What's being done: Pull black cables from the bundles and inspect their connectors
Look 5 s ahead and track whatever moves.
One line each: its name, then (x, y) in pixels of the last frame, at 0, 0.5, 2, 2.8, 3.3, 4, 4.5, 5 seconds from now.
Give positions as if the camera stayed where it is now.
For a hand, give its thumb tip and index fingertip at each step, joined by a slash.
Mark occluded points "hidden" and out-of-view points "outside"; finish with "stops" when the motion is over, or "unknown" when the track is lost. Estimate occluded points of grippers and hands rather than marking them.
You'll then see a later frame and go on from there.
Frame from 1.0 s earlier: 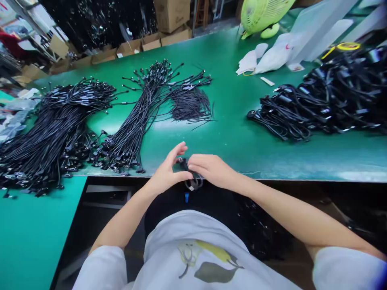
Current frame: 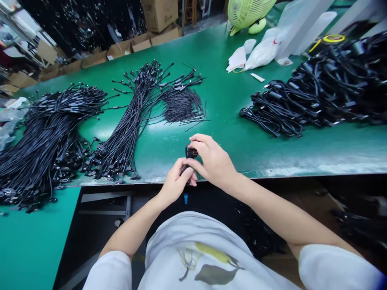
black cable with connectors: (189, 160) (193, 158) (310, 88) hidden hidden hidden hidden hidden
black cable with connectors: hidden hidden hidden (108, 132) (130, 124) (84, 154) (166, 174) (174, 164)
left hand: (193, 166)/(192, 164) (198, 165)/(198, 161) (148, 159)/(153, 156) (99, 145)/(105, 142) (44, 195)/(50, 200) (50, 211)/(68, 192) (134, 175)/(146, 177) (156, 156)/(164, 159)
right hand: (187, 158)/(189, 146) (196, 145)/(194, 141) (283, 87)/(288, 82) (123, 126)/(115, 121) unknown

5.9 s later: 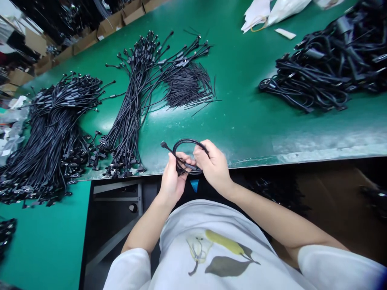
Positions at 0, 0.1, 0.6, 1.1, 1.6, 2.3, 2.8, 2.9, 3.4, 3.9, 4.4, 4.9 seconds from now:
black cable with connectors: (186, 155) (188, 156) (194, 162) (196, 161) (202, 171) (169, 150) (174, 152) (187, 154) (195, 174) (182, 148) (194, 143) (193, 149)
thin black twist tie: hidden hidden hidden hidden hidden hidden hidden hidden hidden (216, 99) (189, 147) (190, 154)
left hand: (172, 151)/(185, 159) (170, 151)/(183, 162) (184, 161)/(189, 176) (200, 173)/(205, 166) (204, 174)/(212, 184) (169, 149)/(178, 154) (176, 151)/(181, 162) (184, 159)/(187, 172) (198, 176)/(197, 188) (179, 151)/(183, 159) (193, 149)/(197, 140) (188, 157)/(192, 145)
right hand: (194, 146)/(197, 154) (195, 145)/(199, 155) (201, 144)/(197, 153) (189, 144)/(191, 142) (192, 139)/(196, 141) (182, 168)/(184, 158) (190, 179)/(180, 180) (195, 171)/(181, 170) (200, 175)/(206, 178) (221, 100)/(222, 101) (210, 150)/(213, 152) (198, 161)/(194, 159)

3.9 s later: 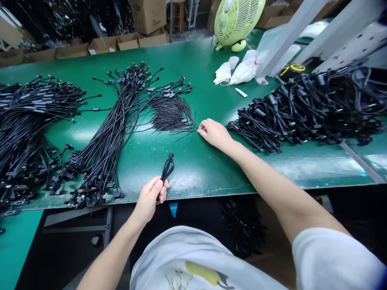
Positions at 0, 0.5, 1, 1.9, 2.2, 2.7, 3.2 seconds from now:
black cable with connectors: (166, 173) (177, 170) (176, 175) (172, 180) (160, 182) (161, 210) (167, 189)
thin black twist tie: (197, 129) (173, 173) (173, 180) (163, 182) (160, 182) (163, 186) (167, 190)
left hand: (163, 177)/(166, 184) (177, 177)/(180, 166) (171, 183)/(175, 170) (173, 193)/(178, 173) (156, 176)/(170, 171) (161, 190)/(177, 187) (167, 186)/(178, 182)
right hand: (201, 131)/(201, 132) (191, 177)/(194, 179) (180, 188)/(176, 185) (175, 184)/(178, 186) (163, 180)/(169, 189) (165, 201)/(175, 211) (167, 190)/(172, 199)

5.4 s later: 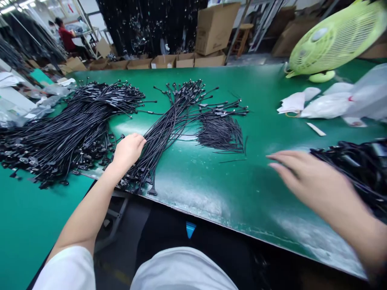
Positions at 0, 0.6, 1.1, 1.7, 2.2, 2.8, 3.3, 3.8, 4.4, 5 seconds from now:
black cable with connectors: hidden hidden (154, 143) (117, 95) (157, 76) (177, 218) (178, 171) (184, 169) (210, 203) (212, 198)
black cable with connectors: hidden hidden hidden (187, 133) (223, 161) stops
left hand: (143, 140)/(143, 143) (148, 159)/(154, 154) (112, 201)/(124, 197) (41, 221)/(56, 235) (86, 225)/(94, 224) (142, 207)/(151, 195) (139, 171)/(156, 168) (152, 174)/(160, 171) (208, 215)/(211, 218) (202, 199)/(204, 208)
right hand: (270, 168)/(254, 166) (192, 172)/(185, 164) (183, 94)/(176, 100) (175, 71)/(176, 82) (210, 54)/(210, 70) (216, 214)/(219, 220) (268, 202)/(254, 192) unknown

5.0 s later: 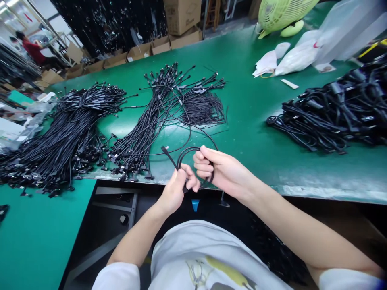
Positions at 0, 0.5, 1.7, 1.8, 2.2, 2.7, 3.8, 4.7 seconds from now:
black cable with connectors: (191, 164) (206, 185) (213, 185) (208, 178) (173, 160) (178, 162) (212, 180) (187, 168)
left hand: (183, 166)/(190, 175) (210, 195)/(205, 203) (215, 185)/(223, 200) (207, 175)/(211, 186) (171, 155)/(182, 161) (180, 159)/(187, 173) (211, 180)/(214, 190) (189, 168)/(192, 176)
right hand: (199, 146)/(203, 161) (193, 170)/(199, 177) (206, 143)/(204, 158) (207, 145)/(203, 153) (185, 178)/(183, 173) (192, 171)/(192, 164) (207, 156)/(202, 153) (222, 131)/(225, 132)

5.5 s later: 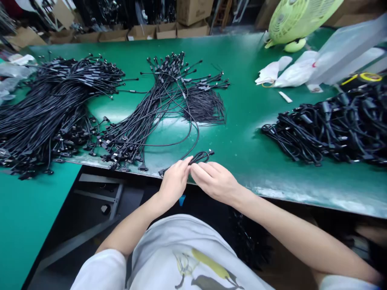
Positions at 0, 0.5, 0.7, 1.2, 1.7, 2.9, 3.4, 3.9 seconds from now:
black cable with connectors: (195, 161) (202, 166) (196, 173) (187, 162) (199, 158) (197, 168) (194, 163) (199, 170)
thin black twist tie: (190, 164) hidden hidden hidden hidden (201, 174) hidden hidden
left hand: (191, 169)/(197, 164) (196, 171)/(198, 178) (198, 170)/(200, 176) (190, 160)/(195, 159) (184, 169)/(198, 172) (196, 175)/(196, 161) (204, 166)/(203, 158) (195, 159)/(199, 153)
right hand: (197, 176)/(189, 175) (195, 184)/(196, 181) (196, 181)/(196, 177) (188, 168)/(189, 166) (196, 166)/(203, 176) (196, 170)/(202, 186) (195, 176)/(196, 160) (194, 178)/(193, 163)

